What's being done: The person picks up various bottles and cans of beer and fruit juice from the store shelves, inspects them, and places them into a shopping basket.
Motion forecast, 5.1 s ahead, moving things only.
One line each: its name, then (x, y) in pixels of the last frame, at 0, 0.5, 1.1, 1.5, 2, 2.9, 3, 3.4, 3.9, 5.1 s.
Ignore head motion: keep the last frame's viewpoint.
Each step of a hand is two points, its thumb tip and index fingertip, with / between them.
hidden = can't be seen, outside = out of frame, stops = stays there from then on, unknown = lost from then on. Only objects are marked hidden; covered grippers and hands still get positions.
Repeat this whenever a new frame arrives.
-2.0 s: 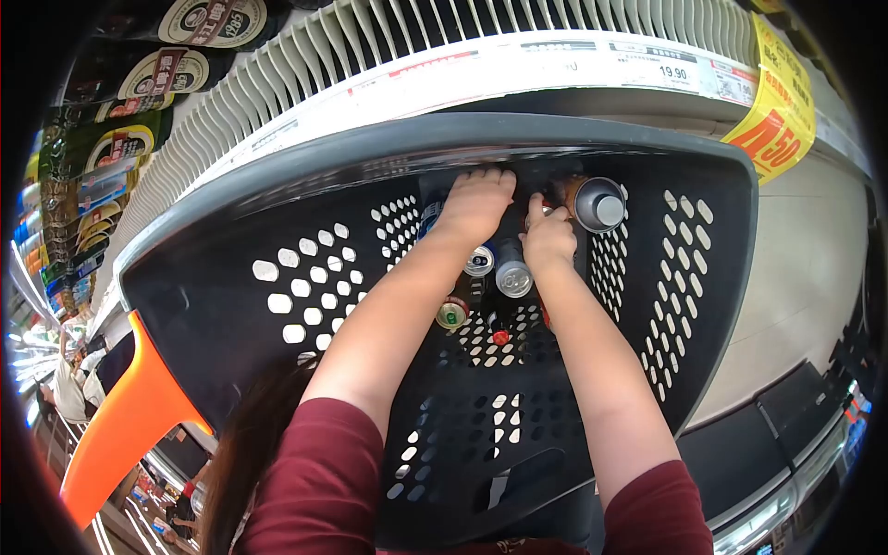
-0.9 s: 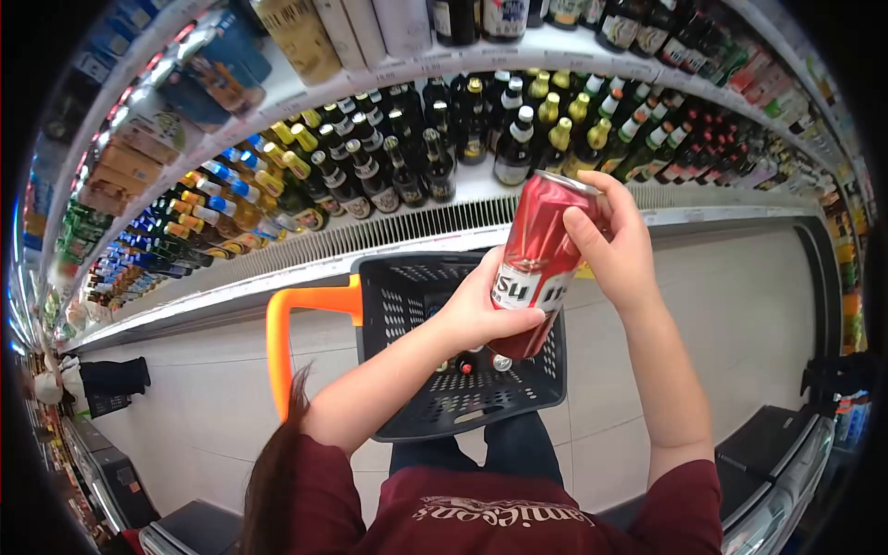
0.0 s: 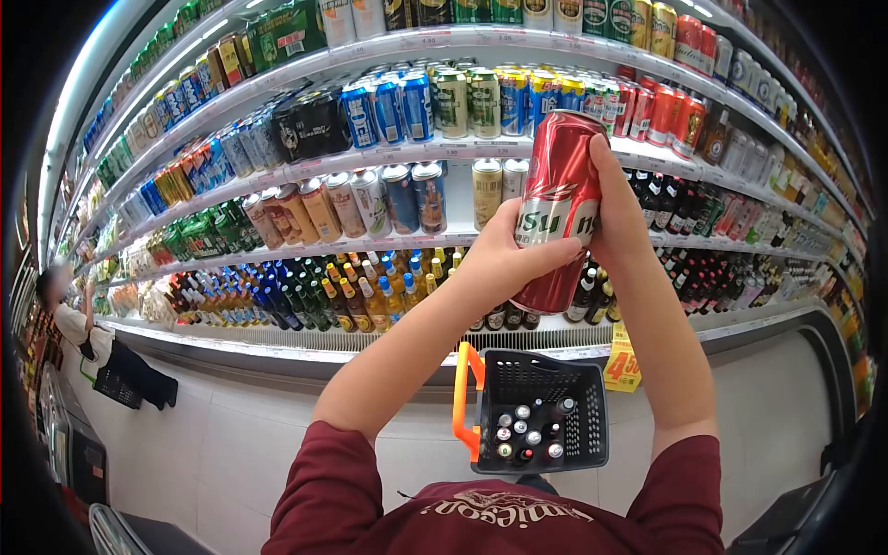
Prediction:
dark red Wusu beer can: (558, 212) (616, 202) (670, 163) (681, 158) (684, 148) (677, 145) (676, 135) (661, 119) (658, 122) (652, 121)
left hand: (579, 245)/(550, 210) (629, 226)/(594, 195) (673, 185)/(645, 162) (685, 188)/(659, 158) (677, 186)/(657, 147) (676, 174)/(657, 157) (671, 167)/(649, 149) (643, 179)/(630, 162) (654, 210)/(649, 211) (638, 238)/(630, 239)
right hand: (598, 137)/(565, 140) (621, 158)/(610, 153) (659, 173)/(662, 160) (668, 163)/(669, 152) (670, 163)/(675, 148) (678, 142)/(668, 133) (675, 133)/(672, 124) (653, 117)/(667, 112) (649, 120)/(666, 118) (644, 141)/(658, 139)

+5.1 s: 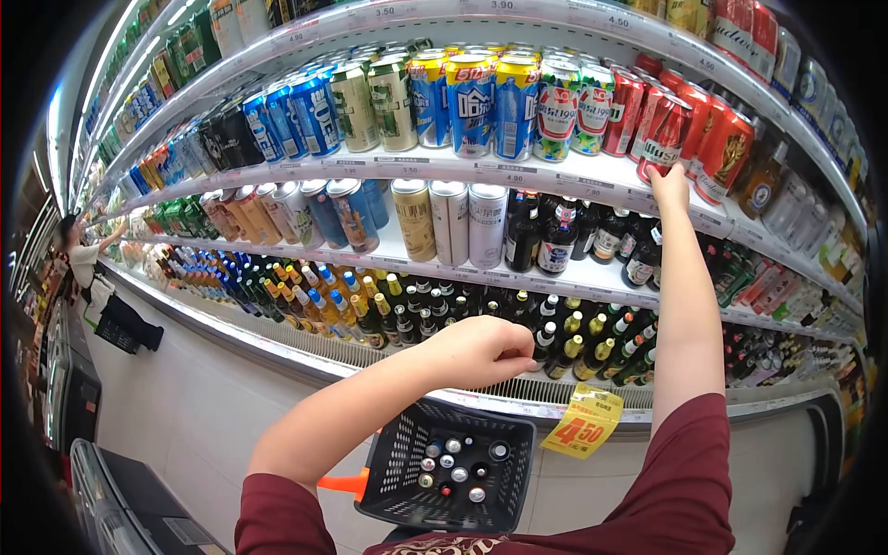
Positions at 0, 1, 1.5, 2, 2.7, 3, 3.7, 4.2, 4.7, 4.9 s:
red Budweiser can with gold trophy: (476, 494) (476, 494) (474, 495) (481, 498) (466, 544) outside (732, 438) (731, 358) (721, 356) (711, 345)
left hand: (529, 366)/(519, 360) (441, 437)/(440, 429) (463, 497)/(468, 489) (476, 500)/(483, 483) outside/(499, 505) outside (780, 445)/(774, 371) (783, 385)/(764, 298) (769, 379)/(751, 305) (759, 368)/(739, 289)
right hand: (648, 167)/(673, 166) (451, 457)/(453, 447) (468, 506)/(489, 498) (473, 505)/(481, 485) outside/(471, 530) outside (778, 461)/(727, 450) (738, 412)/(744, 343) (731, 404)/(728, 339) (719, 392)/(717, 326)

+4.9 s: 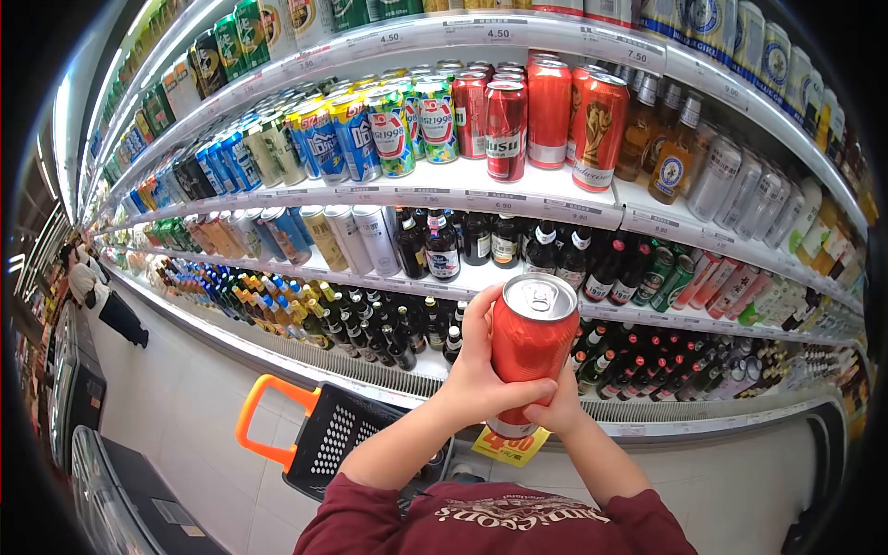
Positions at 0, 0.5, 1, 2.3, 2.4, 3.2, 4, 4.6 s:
red Budweiser can with gold trophy: (529, 351) (520, 240) (549, 122) (556, 109) (556, 107) (549, 115) (544, 138) (544, 138)
left hand: (549, 386)/(496, 282) (533, 261)/(499, 183) (568, 148)/(529, 97) (566, 129)/(530, 105) (564, 128)/(529, 106) (535, 177)/(512, 131) (290, 407)/(277, 396) (327, 473)/(325, 468)
right hand: (518, 408)/(533, 330) (508, 281)/(552, 238) (532, 162)/(589, 132) (538, 147)/(583, 125) (534, 153)/(582, 128) (540, 176)/(582, 151) (407, 479)/(405, 465) (364, 512)/(368, 506)

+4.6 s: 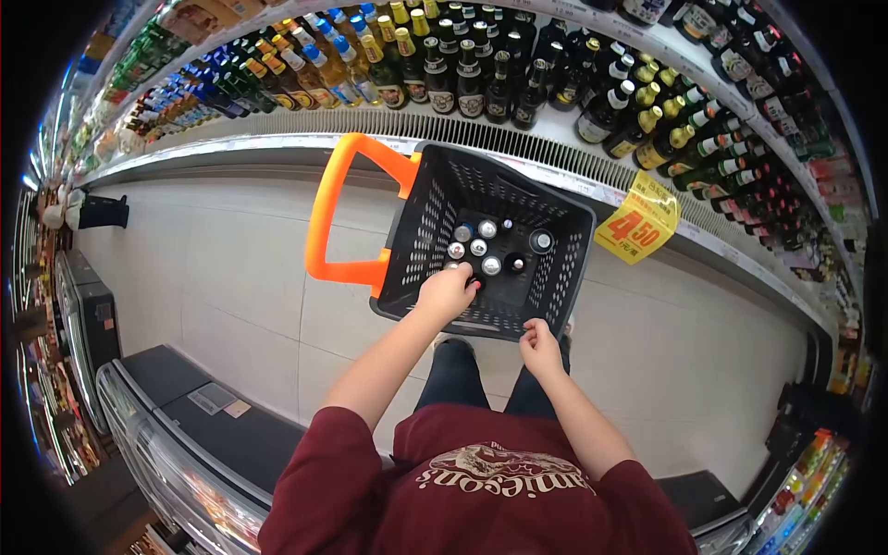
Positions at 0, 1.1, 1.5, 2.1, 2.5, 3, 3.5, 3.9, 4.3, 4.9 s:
brown Pabst Blue Ribbon bottle: (515, 264) (520, 260) (579, 254) hidden hidden (657, 541) (812, 390) (803, 361) (800, 322) (790, 320)
left hand: (474, 286)/(466, 278) (506, 280)/(519, 245) (537, 296)/(551, 234) outside unknown
right hand: (526, 337)/(529, 326) (520, 257)/(529, 253) (669, 221)/(668, 205) unknown

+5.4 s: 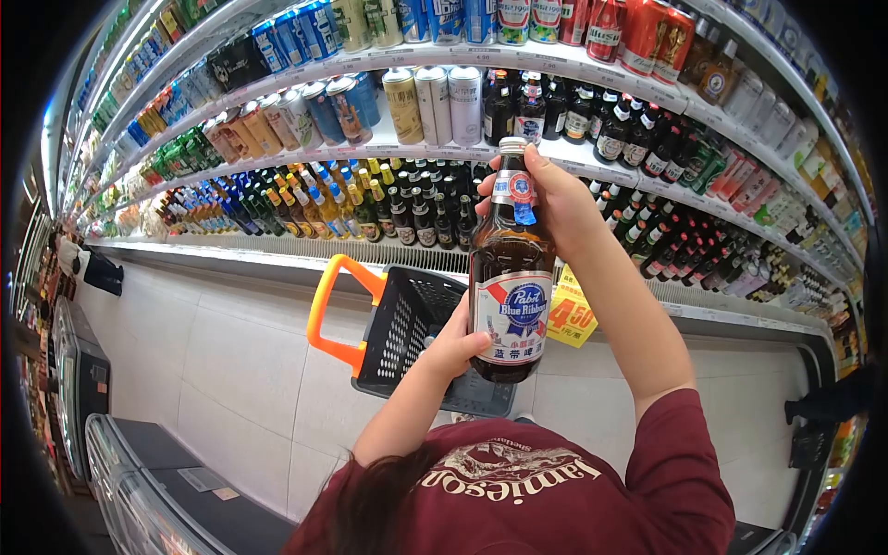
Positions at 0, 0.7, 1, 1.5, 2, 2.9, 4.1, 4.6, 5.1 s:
brown Pabst Blue Ribbon bottle: (511, 271) (443, 265) (434, 254) (441, 269) (587, 167) (593, 125) (568, 110) (566, 125) (572, 121)
left hand: (486, 335)/(502, 281) (438, 335)/(455, 292) (428, 336)/(448, 295) (441, 347)/(456, 300) (563, 221)/(558, 184) (583, 186)/(561, 152) (570, 147)/(548, 125) (568, 153)/(545, 130) (576, 106)/(575, 80)
right hand: (529, 145)/(492, 163) (459, 172)/(435, 189) (454, 180)/(430, 195) (471, 212)/(448, 218) (615, 120)/(600, 123) (594, 131)/(600, 129) (564, 89)/(571, 91) (562, 92)/(565, 86) (582, 126)/(577, 103)

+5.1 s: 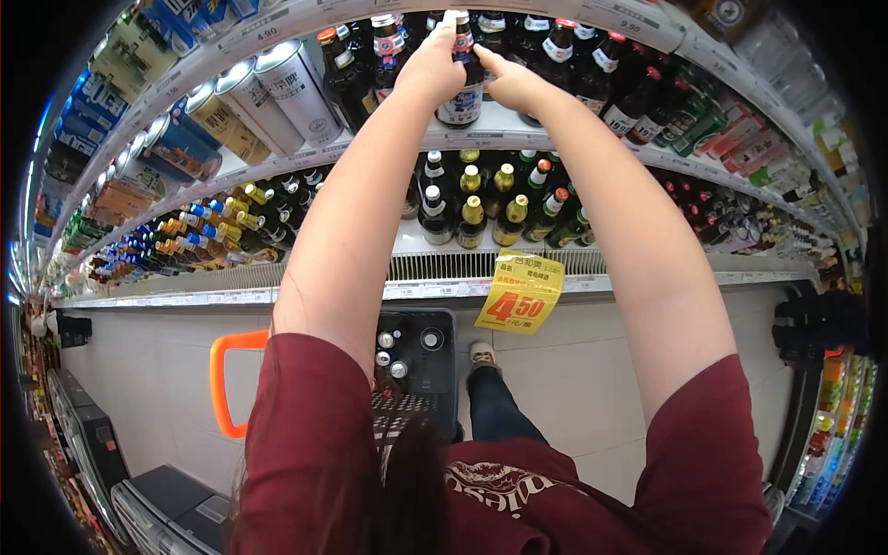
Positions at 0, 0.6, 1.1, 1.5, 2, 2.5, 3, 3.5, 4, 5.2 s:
brown Pabst Blue Ribbon bottle: (461, 83) (461, 82) hidden hidden hidden hidden hidden (425, 100) stops
white beer can with green lettering: (398, 369) (398, 369) (398, 369) (397, 368) (395, 367) (400, 359) (374, 376) (275, 479) (161, 530) hidden
left hand: (463, 57)/(455, 10) (480, 61)/(469, 27) (313, 348)/(321, 356) (387, 387)/(383, 379) (399, 373)/(391, 358) (401, 371)/(402, 357) (361, 381)/(364, 359) (252, 457)/(272, 428) (134, 528)/(125, 474) unknown
right hand: (486, 83)/(475, 45) (477, 113)/(471, 70) (403, 372)/(398, 363) (422, 397)/(429, 387) (421, 350)/(423, 334) (420, 388)/(421, 377) (388, 402)/(388, 367) (294, 512)/(281, 463) (180, 549)/(169, 500) (73, 468)/(58, 409)

